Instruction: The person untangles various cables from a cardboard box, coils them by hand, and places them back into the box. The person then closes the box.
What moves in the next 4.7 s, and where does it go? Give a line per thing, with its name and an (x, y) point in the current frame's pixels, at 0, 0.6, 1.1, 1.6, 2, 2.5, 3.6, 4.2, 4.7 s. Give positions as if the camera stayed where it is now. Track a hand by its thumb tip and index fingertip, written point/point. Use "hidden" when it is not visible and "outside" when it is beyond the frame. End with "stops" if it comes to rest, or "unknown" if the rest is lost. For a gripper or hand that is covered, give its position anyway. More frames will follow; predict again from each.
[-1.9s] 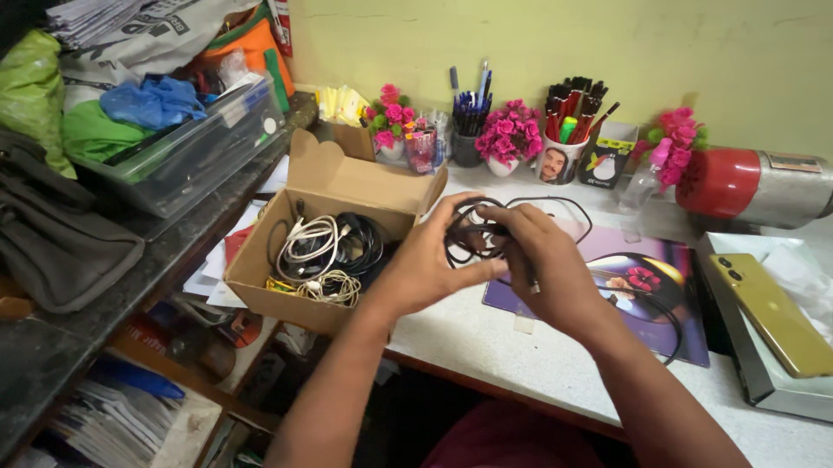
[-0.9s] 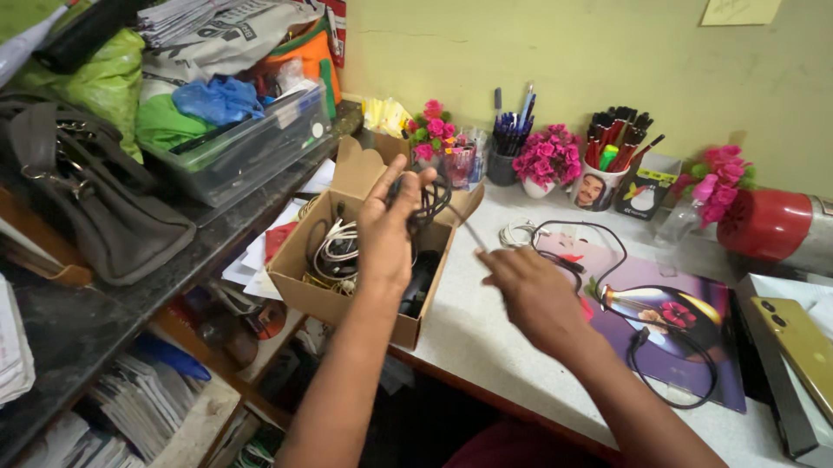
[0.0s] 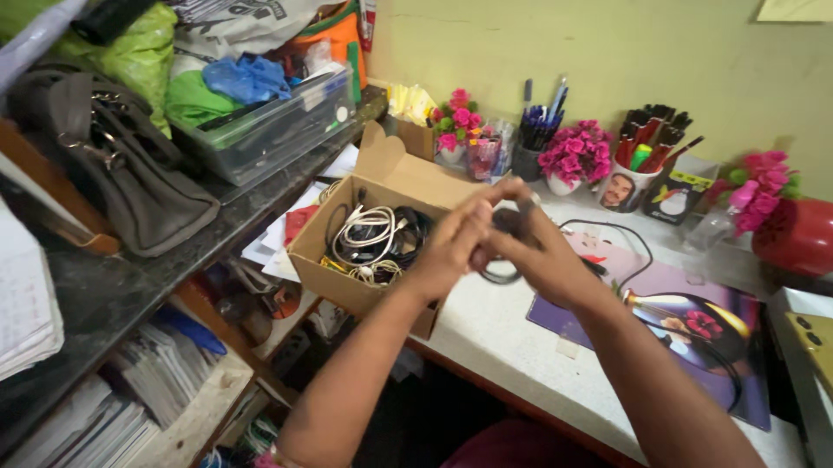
short black coiled cable: (501, 244) (445, 206) (439, 239) (435, 240) (438, 222) (434, 227) (425, 259) (422, 245) (438, 239)
open cardboard box: (375, 247) (375, 247) (375, 247) (375, 247) (375, 247) (375, 247) (375, 247) (375, 247) (394, 251)
left hand: (484, 206)/(514, 189) (428, 228)/(444, 187) (438, 256)/(448, 225) (420, 259)/(432, 231) (430, 250)/(419, 234) (429, 259)/(421, 239) (393, 272)/(394, 271) (336, 206)/(337, 191) (310, 222)/(332, 204)
right hand: (483, 235)/(483, 206) (448, 223)/(451, 202) (448, 249)/(449, 237) (456, 265)/(449, 247) (444, 211)/(441, 205) (448, 243)/(437, 240) (444, 256)/(439, 255) (451, 258)/(441, 258) (422, 357)/(433, 324)

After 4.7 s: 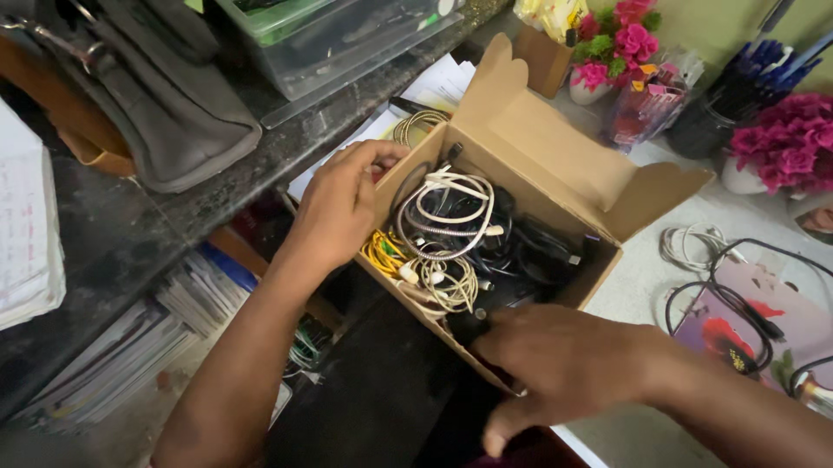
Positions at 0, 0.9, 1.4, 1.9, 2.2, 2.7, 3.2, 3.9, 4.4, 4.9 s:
long black cable: (761, 319) (761, 319) (706, 320) (758, 315) (787, 302) (789, 338) (749, 270) (715, 235) (727, 260) (666, 222)
left hand: (363, 177)/(399, 152) (668, 397)/(690, 354) (710, 376)/(711, 360) outside outside/(819, 306) (787, 292)/(787, 318) (693, 189)/(710, 164) (788, 245)/outside outside (775, 242)/(812, 221)
right hand: (495, 449)/(513, 373) (690, 360)/(718, 324) (803, 403)/(826, 394) outside outside outside (760, 393)/(794, 373) outside outside (783, 400)/(785, 379)

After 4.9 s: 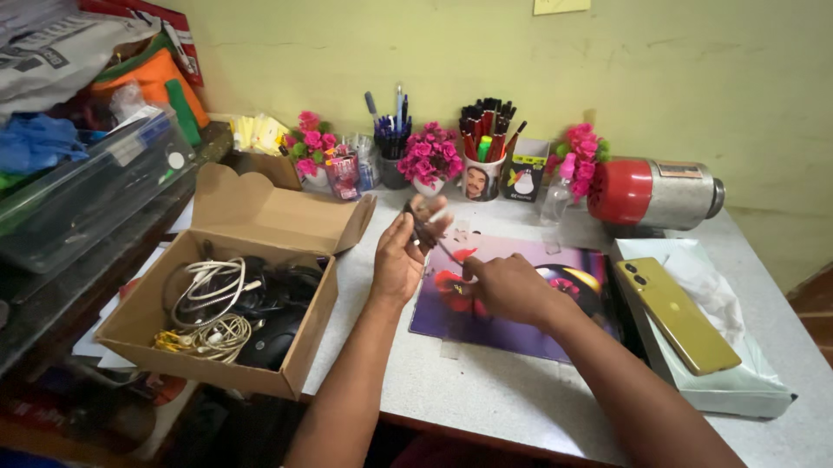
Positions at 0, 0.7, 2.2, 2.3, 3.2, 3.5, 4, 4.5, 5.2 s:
long black cable: (433, 238) (471, 246) (465, 260) (478, 258) (444, 223) (452, 239) (440, 232) (465, 274) (440, 241)
left hand: (407, 217)/(423, 199) (436, 229)/(473, 223) (460, 251)/(475, 268) (462, 254)/(486, 269) (436, 226)/(461, 224) (425, 225)/(445, 235) (397, 211)/(423, 213) (434, 238)/(456, 263) (413, 218)/(433, 210)
right hand: (471, 296)/(471, 285) (494, 250)/(497, 240) (484, 245)/(487, 240) (500, 229)/(502, 226) (500, 220)/(498, 207) (484, 228)/(488, 225) (490, 227)/(486, 235) (483, 240)/(480, 255) (504, 216)/(503, 216)

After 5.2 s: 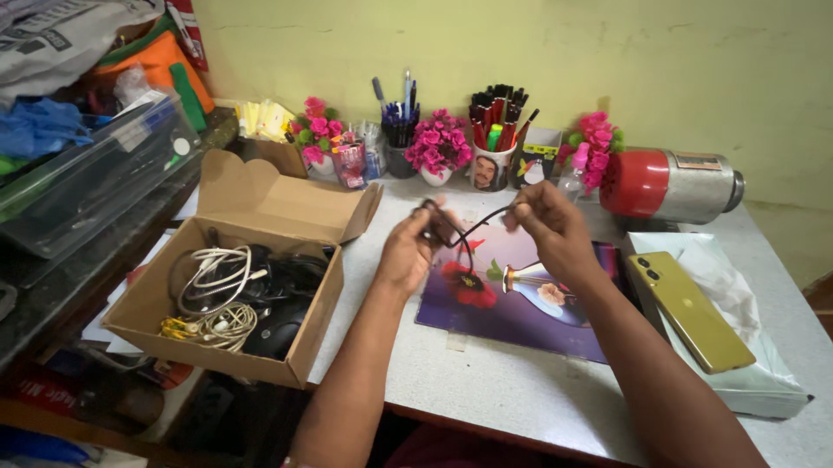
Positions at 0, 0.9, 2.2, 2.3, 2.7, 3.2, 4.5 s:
long black cable: (450, 234) (491, 246) (463, 258) (460, 251) (459, 246) (475, 225) (477, 225)
left hand: (423, 210)/(443, 203) (461, 230)/(460, 225) (505, 251)/(516, 240) (504, 236)/(515, 223) (506, 209)/(513, 182) (567, 228)/(584, 168) (487, 229)/(489, 230)
right hand: (517, 210)/(516, 210) (548, 208)/(553, 183) (461, 293)/(463, 259) (461, 284)/(460, 251) (459, 280)/(460, 246) (502, 232)/(489, 218) (504, 239)/(495, 204)

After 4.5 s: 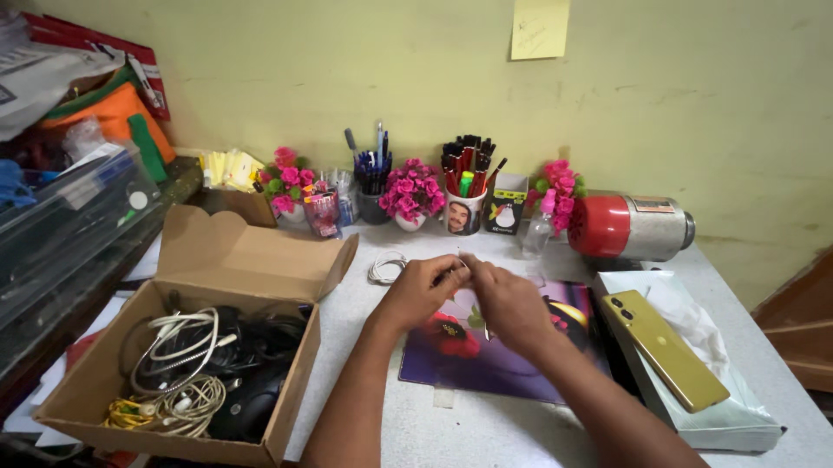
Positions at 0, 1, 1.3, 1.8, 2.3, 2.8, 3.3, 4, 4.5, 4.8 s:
long black cable: (452, 273) (425, 313) (494, 275) (416, 272) (489, 287) (415, 240) (452, 276) (428, 250) (422, 245) (497, 308)
left hand: (462, 277)/(463, 276) (375, 221)/(380, 199) (456, 293)/(490, 289) (381, 227)/(382, 202) (463, 302)/(477, 303) (362, 238)/(399, 211) (439, 256)/(443, 249) (434, 244)/(433, 220) (443, 254)/(443, 251) (479, 305)/(488, 322)
right hand: (479, 286)/(468, 252) (471, 350)/(466, 348) (544, 228)/(534, 241) (445, 321)/(441, 307) (530, 262)/(513, 251) (511, 263)/(501, 261) (492, 297)/(470, 300) (434, 305)/(462, 271) (497, 254)/(482, 263) (552, 218)/(513, 208)

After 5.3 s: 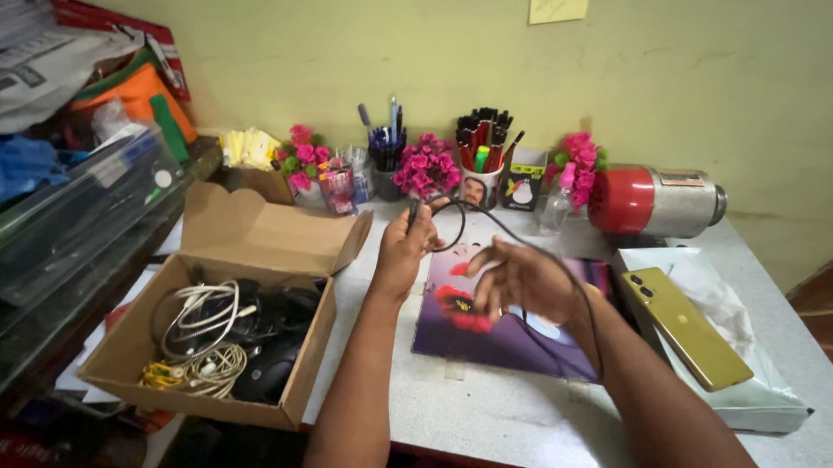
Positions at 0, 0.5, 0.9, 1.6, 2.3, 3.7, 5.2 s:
long black cable: (469, 221) (461, 222) (488, 261) (450, 231) (466, 242) (483, 253) (155, 326)
open cardboard box: (219, 338) (219, 338) (219, 338) (219, 338) (219, 338) (219, 338) (199, 355)
left hand: (426, 206)/(445, 203) (420, 209)/(417, 223) (462, 229)/(473, 264) (404, 206)/(441, 204) (473, 247)/(479, 250) (460, 225)/(471, 247) (95, 317)/(126, 309)
right hand: (506, 237)/(472, 270) (555, 206)/(509, 218) (487, 256)/(469, 249) (506, 231)/(490, 248) (500, 243)/(503, 234) (510, 222)/(474, 218) (344, 255)/(340, 267)

